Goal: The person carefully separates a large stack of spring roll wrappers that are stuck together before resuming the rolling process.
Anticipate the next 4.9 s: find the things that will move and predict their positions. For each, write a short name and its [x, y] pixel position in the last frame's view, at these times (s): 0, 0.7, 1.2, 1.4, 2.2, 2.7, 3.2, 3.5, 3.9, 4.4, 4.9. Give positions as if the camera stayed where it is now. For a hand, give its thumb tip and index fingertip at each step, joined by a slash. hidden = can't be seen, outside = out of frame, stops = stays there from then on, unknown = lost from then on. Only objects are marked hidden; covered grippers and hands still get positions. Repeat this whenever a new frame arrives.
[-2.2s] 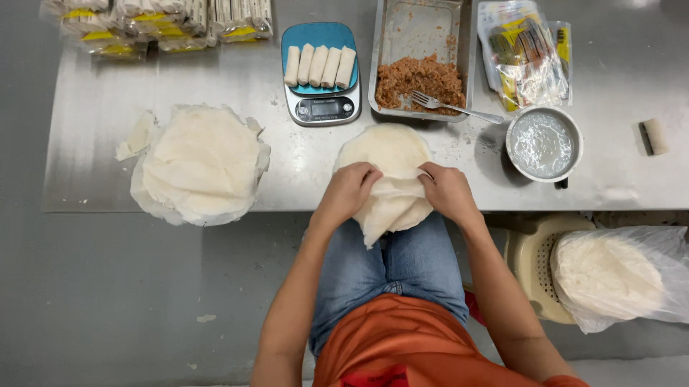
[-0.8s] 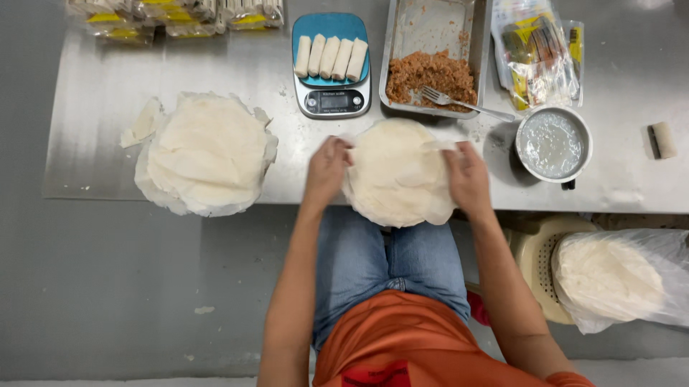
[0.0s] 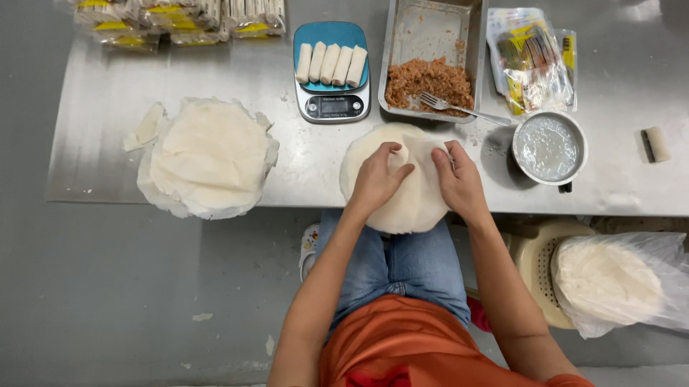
thin spring roll wrapper: hidden [411, 173] [361, 159] [246, 146] [214, 156] [214, 156] [214, 156] [214, 156] [214, 156] hidden hidden
thin spring roll wrapper: hidden hidden hidden hidden hidden hidden hidden hidden [392, 197] [222, 153] [216, 159]
left hand: [414, 172]/[400, 154] [372, 158]/[373, 153] [357, 150]/[355, 147] [220, 123]/[219, 150] [286, 177]/[282, 172] [422, 196]/[419, 196] [410, 191]/[406, 189] [420, 193]/[407, 167] [383, 180]/[383, 168] [241, 150]/[196, 126] [420, 177]/[406, 160]
right hand: [438, 155]/[436, 160] [466, 170]/[463, 156] [378, 188]/[380, 183] [420, 167]/[433, 148] [445, 187]/[443, 181] [428, 194]/[421, 195] [428, 192]/[427, 188] [426, 202]/[423, 185] [410, 172]/[413, 180] [447, 175]/[435, 178] [425, 173]/[411, 170]

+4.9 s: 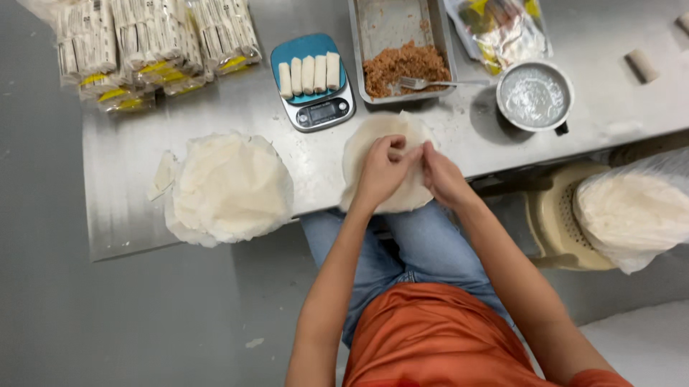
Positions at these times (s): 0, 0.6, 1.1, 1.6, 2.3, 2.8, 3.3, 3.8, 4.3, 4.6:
stack of round spring roll wrappers: [388, 163] [395, 157] [395, 153] [392, 151] [400, 110] [389, 158] [392, 161] [393, 154] [393, 150] [394, 157]
thin spring roll wrapper: hidden hidden hidden hidden hidden hidden [403, 176] [364, 179] [234, 171] [234, 175]
left hand: [416, 155]/[400, 144] [413, 168]/[405, 159] [417, 165]/[418, 163] [411, 159]/[406, 161] [408, 198]/[399, 210] [439, 208]/[426, 203] [397, 192]/[393, 176] [321, 177]/[323, 159] [209, 185]/[192, 172] [377, 156]/[365, 150]
right hand: [421, 151]/[408, 153] [430, 158]/[427, 157] [427, 164]/[424, 159] [438, 166]/[439, 159] [446, 106]/[446, 107] [425, 174]/[418, 158] [428, 174]/[410, 156] [410, 151]/[411, 155] [423, 149]/[416, 156] [430, 159]/[428, 159]

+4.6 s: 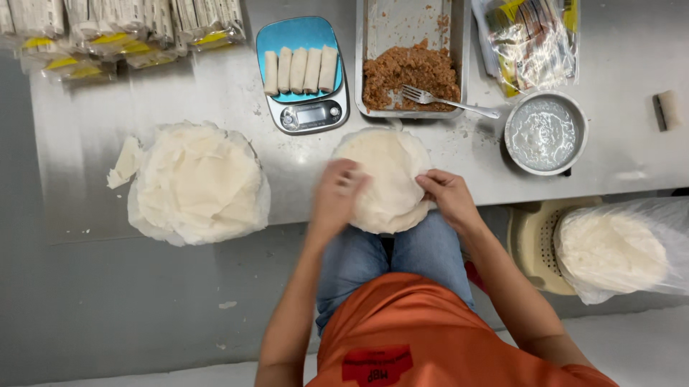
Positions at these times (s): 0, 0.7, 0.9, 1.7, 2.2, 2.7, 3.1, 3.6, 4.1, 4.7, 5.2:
thin spring roll wrapper: hidden hidden [407, 203] [400, 196] [406, 192] [407, 198] [407, 196] [401, 177] [406, 168] [274, 166] [248, 166]
left hand: [361, 181]/[350, 169] [412, 186]/[403, 180] [396, 187]/[392, 190] [388, 179]/[389, 173] [407, 178]/[398, 165] [383, 177]/[383, 174] [395, 186]/[391, 173] [386, 197]/[391, 167] [393, 182]/[397, 159] [255, 164]/[239, 168] [217, 176]/[215, 188]
right hand: [420, 183]/[417, 182] [418, 191]/[412, 191] [424, 191]/[420, 184] [421, 182]/[418, 174] [414, 177]/[411, 163] [438, 161]/[434, 160] [421, 183]/[416, 163] [416, 177]/[405, 155] [417, 180]/[407, 153] [550, 138]/[529, 136] [417, 174]/[423, 158]

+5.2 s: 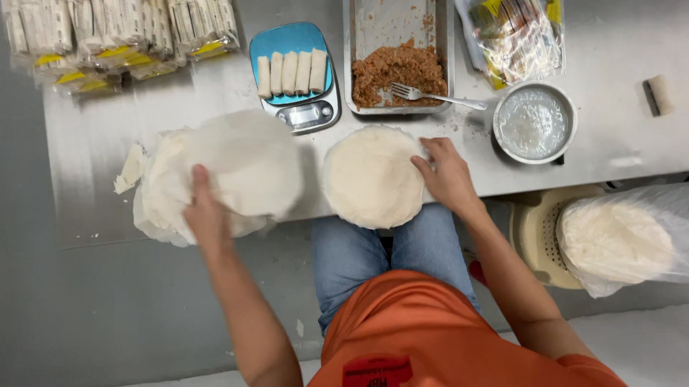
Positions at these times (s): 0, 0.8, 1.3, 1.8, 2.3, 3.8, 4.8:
stack of round spring roll wrappers: [374, 176] [367, 178] [371, 179] [369, 185] [391, 171] [377, 163] [372, 156]
thin spring roll wrapper: [243, 164] [207, 173] stops
thin spring roll wrapper: hidden hidden hidden hidden hidden [494, 159] [396, 176]
left hand: [214, 175]/[214, 188] [390, 193]/[386, 196] [381, 182]/[383, 181] [401, 177]/[374, 165] [375, 196]/[359, 164] [329, 164]/[329, 167] [400, 191]/[393, 178]
right hand: [408, 165]/[414, 150] [410, 190]/[406, 186] [418, 176]/[415, 181] [401, 177]/[399, 175] [416, 171]/[422, 153] [546, 145]/[545, 142] [427, 170]/[407, 165]

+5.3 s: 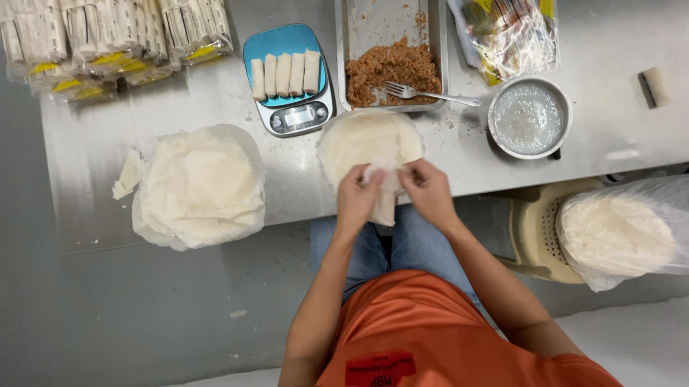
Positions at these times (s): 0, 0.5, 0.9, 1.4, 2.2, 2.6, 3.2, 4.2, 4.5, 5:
thin spring roll wrapper: [383, 189] [390, 191] [390, 187] [387, 177] [386, 181] [391, 169] [378, 176] [384, 162] [377, 151] [366, 166]
left hand: [384, 179]/[379, 180] [390, 174]/[380, 164] [385, 169]/[392, 168] [381, 168]/[378, 161] [367, 173]/[368, 167] [358, 174]/[355, 170] [301, 161]/[308, 164] [353, 156]/[349, 151] [377, 144]/[370, 134] [346, 156]/[354, 168]
right hand: [401, 181]/[402, 178] [399, 170]/[391, 162] [401, 173]/[398, 163] [408, 172]/[406, 166] [410, 175]/[406, 163] [416, 155]/[416, 146] [449, 155]/[449, 154] [393, 155]/[396, 147] [402, 139]/[405, 138] [361, 178]/[360, 170]

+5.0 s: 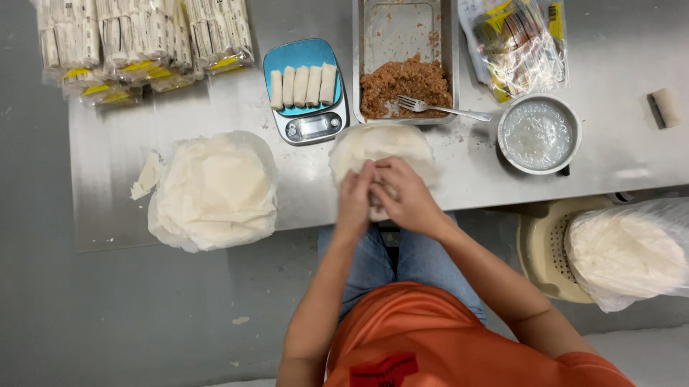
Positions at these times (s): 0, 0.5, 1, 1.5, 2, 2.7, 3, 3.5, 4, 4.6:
thin spring roll wrapper: [379, 172] [231, 178] stops
left hand: [359, 162]/[366, 174] [292, 184]/[278, 181] [418, 189]/[418, 188] [398, 175]/[396, 169] [353, 145]/[345, 147] [398, 189]/[400, 186] [411, 197]/[405, 192] [413, 194]/[406, 196] [379, 177]/[379, 170] [384, 174]/[380, 164]
right hand: [374, 183]/[373, 176] [445, 119]/[436, 119] [433, 185]/[431, 175] [417, 177]/[423, 168] [413, 159]/[426, 169] [409, 200]/[406, 187] [412, 203]/[412, 200] [412, 192]/[410, 195] [424, 191]/[417, 180] [408, 168]/[405, 165]

